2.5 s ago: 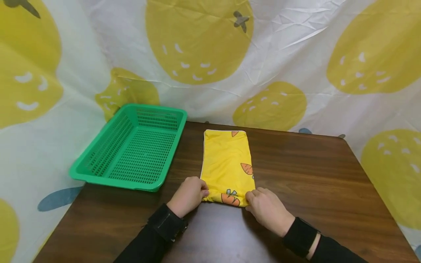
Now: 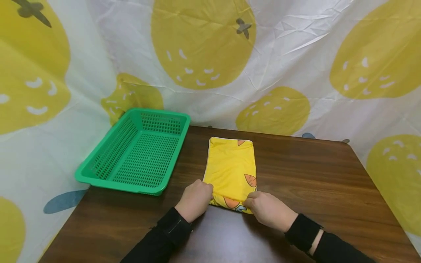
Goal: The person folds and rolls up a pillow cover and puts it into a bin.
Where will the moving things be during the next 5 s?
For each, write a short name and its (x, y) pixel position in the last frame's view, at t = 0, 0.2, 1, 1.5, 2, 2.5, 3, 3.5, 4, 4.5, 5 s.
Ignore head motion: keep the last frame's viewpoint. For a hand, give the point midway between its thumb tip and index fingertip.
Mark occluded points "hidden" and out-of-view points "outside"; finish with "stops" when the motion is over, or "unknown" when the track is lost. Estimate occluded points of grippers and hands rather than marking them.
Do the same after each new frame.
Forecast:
right hand: (241, 202) (241, 207) (243, 197) (242, 187) (245, 194) (245, 201) (245, 203) (242, 199) (242, 192) (242, 185) (243, 184)

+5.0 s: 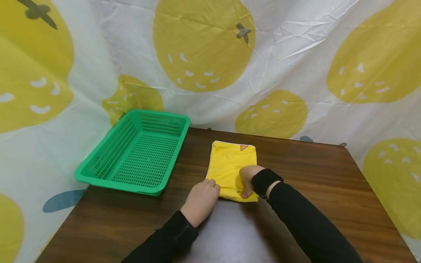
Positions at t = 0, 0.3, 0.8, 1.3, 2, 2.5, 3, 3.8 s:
left hand: (211, 187) (209, 185) (210, 184) (212, 183) (211, 183) (211, 185) (210, 179) (208, 177)
right hand: (241, 186) (241, 187) (239, 189) (240, 198) (241, 189) stops

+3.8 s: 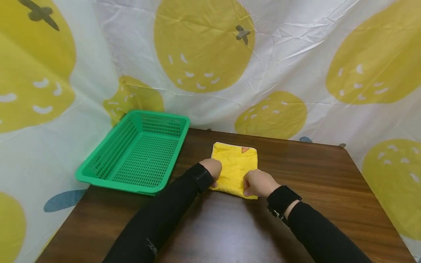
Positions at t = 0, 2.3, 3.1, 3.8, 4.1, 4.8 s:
left hand: (208, 177) (210, 179) (210, 179) (209, 179) (209, 182) (207, 188)

